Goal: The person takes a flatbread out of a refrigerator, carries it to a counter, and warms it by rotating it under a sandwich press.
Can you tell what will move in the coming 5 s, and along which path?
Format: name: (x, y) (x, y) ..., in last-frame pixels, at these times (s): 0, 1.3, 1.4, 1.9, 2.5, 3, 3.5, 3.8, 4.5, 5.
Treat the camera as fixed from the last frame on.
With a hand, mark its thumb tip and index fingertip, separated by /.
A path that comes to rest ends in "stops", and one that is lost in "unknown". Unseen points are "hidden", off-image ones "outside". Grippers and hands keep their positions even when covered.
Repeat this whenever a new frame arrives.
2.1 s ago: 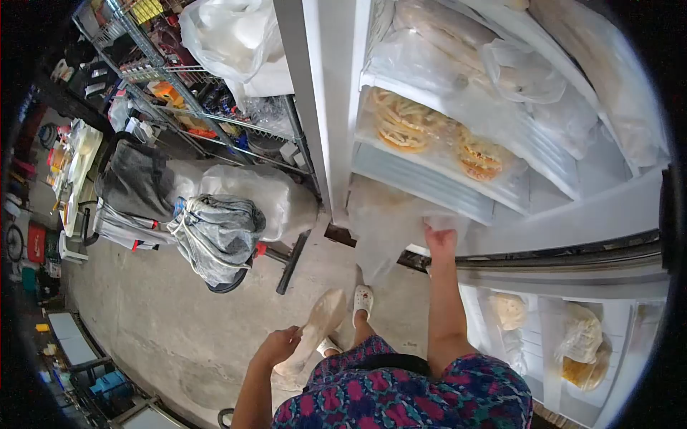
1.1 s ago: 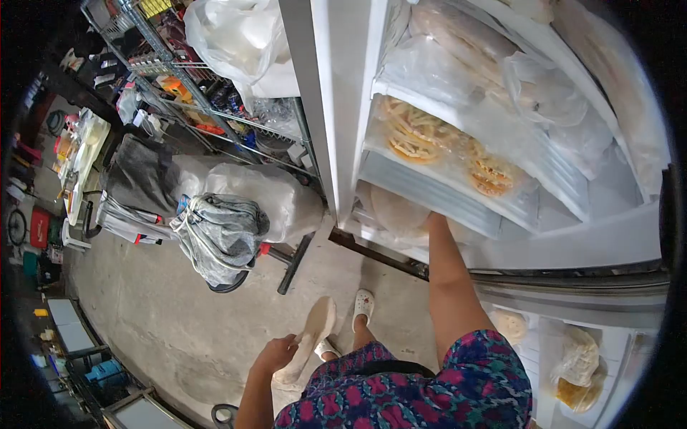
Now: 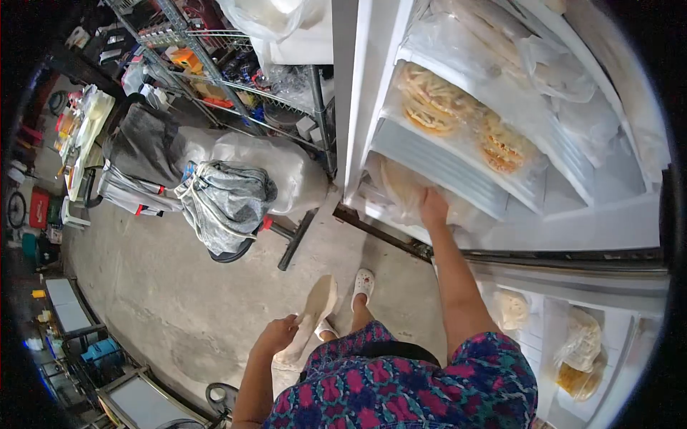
large round flatbread: (310, 317) (301, 311) (302, 309) (305, 301) (302, 301) (303, 301) (301, 302) (301, 298) stops
clear freezer drawer: (386, 213) (361, 225) (362, 223) (347, 215) stops
left hand: (295, 329)/(296, 323) (287, 331)/(288, 323) (288, 328)/(289, 321) (291, 322)/(293, 314) (289, 322)/(290, 315) (289, 320)/(291, 312) (288, 320)/(290, 313) stops
right hand: (420, 195)/(423, 186) (382, 239)/(384, 228) (387, 226)/(389, 217) (383, 211)/(384, 204) (389, 221)/(390, 215) (396, 221)/(405, 214) (388, 224)/(393, 217) (380, 217)/(386, 211) (371, 209)/(378, 205) (357, 214)/(361, 209)

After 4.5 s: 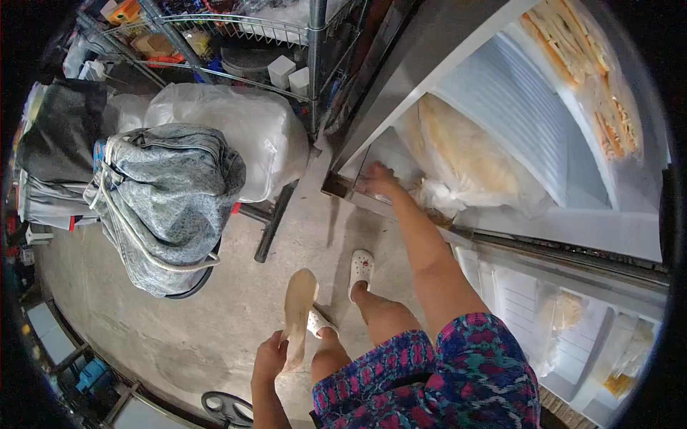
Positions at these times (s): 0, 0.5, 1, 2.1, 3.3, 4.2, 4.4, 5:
large round flatbread: (297, 315) (297, 317) (299, 323) (313, 314) (266, 416) outside outside outside
clear freezer drawer: (406, 210) (406, 210) (406, 210) (402, 184) (423, 188) (423, 188) (423, 188) hidden
small plastic food packet: hidden (365, 181) (402, 221) hidden (528, 383) outside outside outside
white freezer door: (577, 330) (577, 330) (577, 330) (577, 330) (625, 332) outside outside hidden
left hand: (284, 346)/(286, 336) (285, 346)/(286, 335) (286, 350)/(288, 340) (301, 346)/(300, 335) (251, 422)/(247, 415) outside outside outside
right hand: (373, 179)/(380, 173) (358, 188)/(362, 180) (410, 206)/(406, 201) (409, 187)/(411, 178) (531, 377)/(537, 366) outside outside (159, 360)/(157, 344)

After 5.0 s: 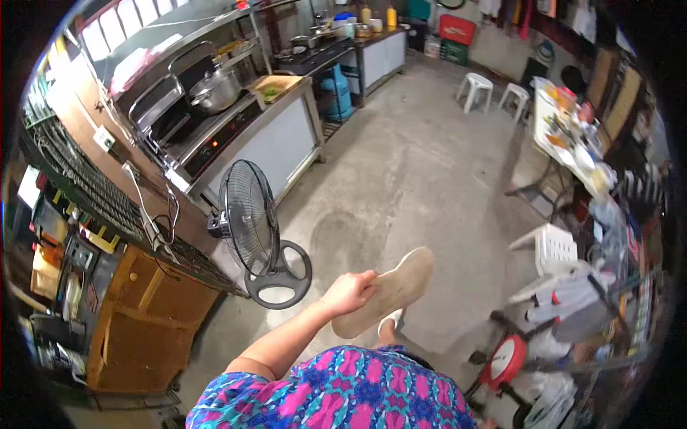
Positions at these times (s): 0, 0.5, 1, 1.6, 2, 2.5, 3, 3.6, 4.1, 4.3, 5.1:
large round flatbread: (389, 292) (401, 142) (331, 106) (230, 120) (232, 120) (229, 123) (222, 123) (198, 145) (197, 135) stops
small plastic food packet: (417, 399) (461, 239) (394, 136) (298, 83) (244, 79) (237, 75) (242, 70) (282, 81) (301, 87) (299, 87) (288, 90)
left hand: (373, 290)/(372, 284) (363, 147)/(359, 143) (293, 116)/(289, 116) (217, 120)/(213, 125) (239, 96)/(235, 101) (236, 98)/(231, 104) (225, 102)/(221, 107) (188, 137)/(188, 150) (208, 132)/(212, 141) (209, 131)/(215, 138) (209, 133)/(215, 136)
right hand: (482, 379)/(486, 375) (460, 218)/(449, 216) (383, 126)/(378, 124) (282, 78)/(279, 82) (235, 70)/(236, 77) (226, 67)/(227, 72) (229, 65)/(230, 71) (269, 75)/(269, 81) (287, 80)/(286, 86) (284, 82)/(283, 87) (273, 87)/(271, 92)

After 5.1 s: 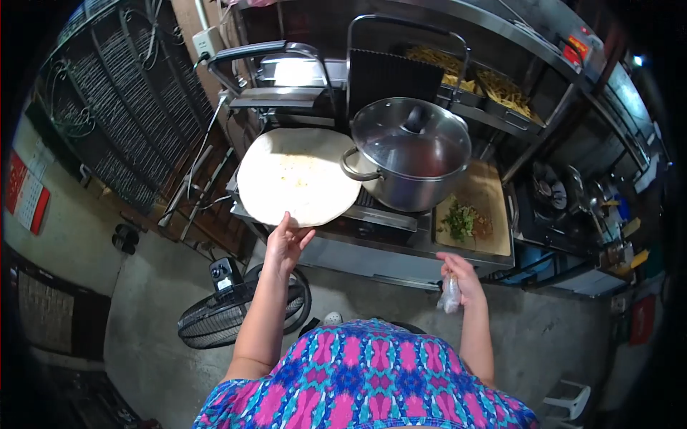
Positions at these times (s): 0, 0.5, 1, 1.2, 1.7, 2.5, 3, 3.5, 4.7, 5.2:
large round flatbread: (297, 177) (299, 173) (299, 173) (299, 173) (300, 178) (305, 178) (293, 177) (294, 184) (312, 178) (316, 178)
small plastic food packet: (450, 294) (470, 166) (479, 171) (480, 179) (476, 255) (413, 304) (334, 259) (321, 250) stops
steel sandwich press lid: (281, 87) (281, 87) (281, 87) (281, 87) (281, 87) (281, 87) (281, 87) (279, 126) (283, 140) (285, 141)
left hand: (287, 215)/(298, 220) (336, 173)/(345, 179) (345, 164)/(355, 168) (342, 186)/(337, 180) (323, 219)/(334, 202) (315, 230)/(324, 206) (278, 48)/(269, 31) (271, 158)/(257, 141) (274, 200)/(270, 194) (270, 198)/(270, 194)
right hand: (449, 258)/(440, 255) (467, 128)/(457, 138) (473, 136)/(465, 144) (477, 140)/(469, 149) (457, 224)/(449, 225) (387, 276)/(380, 274) (324, 222)/(318, 227) (323, 216)/(320, 220) (314, 227)/(311, 229) (316, 225)/(312, 227)

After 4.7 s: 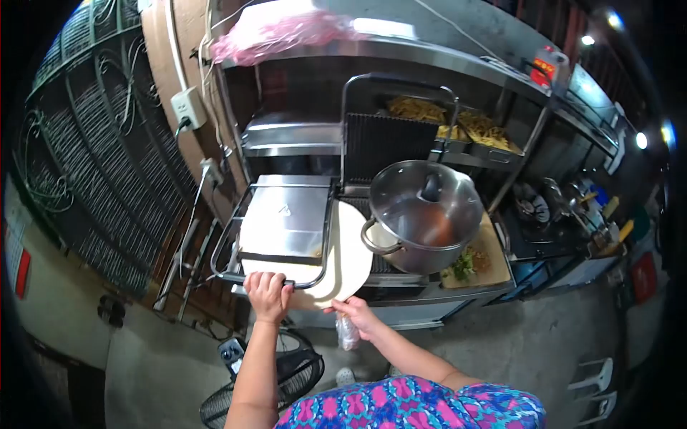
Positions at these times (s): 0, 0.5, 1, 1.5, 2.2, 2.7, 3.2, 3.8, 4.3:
large round flatbread: (327, 255) (332, 255) (337, 260) (335, 261) (343, 264) (343, 264) (343, 264) (335, 264) (336, 261)
small plastic food packet: (347, 331) (349, 330) (358, 332) (355, 326) (487, 255) (482, 228) stops
right hand: (334, 302)/(330, 304) (336, 300)/(331, 302) (344, 301)/(339, 301) (347, 292)/(342, 297) (489, 234)/(485, 231) (491, 223)/(493, 220) (437, 285)/(434, 288) (347, 285)/(340, 291) (347, 285)/(340, 290)

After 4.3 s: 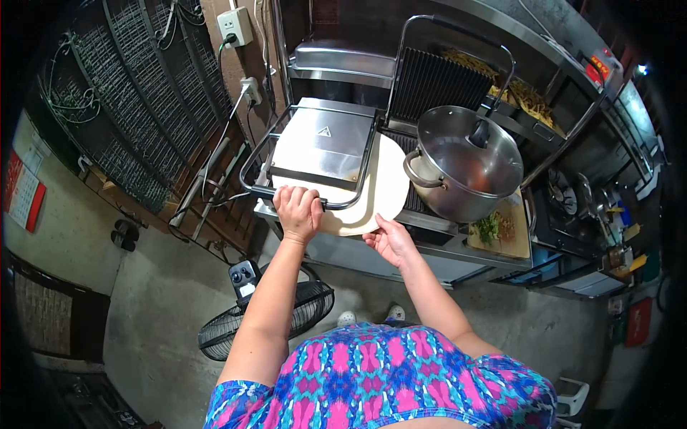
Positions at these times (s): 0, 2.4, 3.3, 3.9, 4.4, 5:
large round flatbread: (372, 188) (373, 189) (350, 187) (343, 195) (347, 187) (366, 196)
steel sandwich press lid: (324, 142) hidden (327, 125) (345, 94) (337, 115) (328, 138)
right hand: (378, 215)/(370, 220) (378, 217)/(369, 222) (379, 220)/(372, 225) (374, 234)/(359, 239) (334, 231)/(315, 231) (335, 239)/(329, 236)

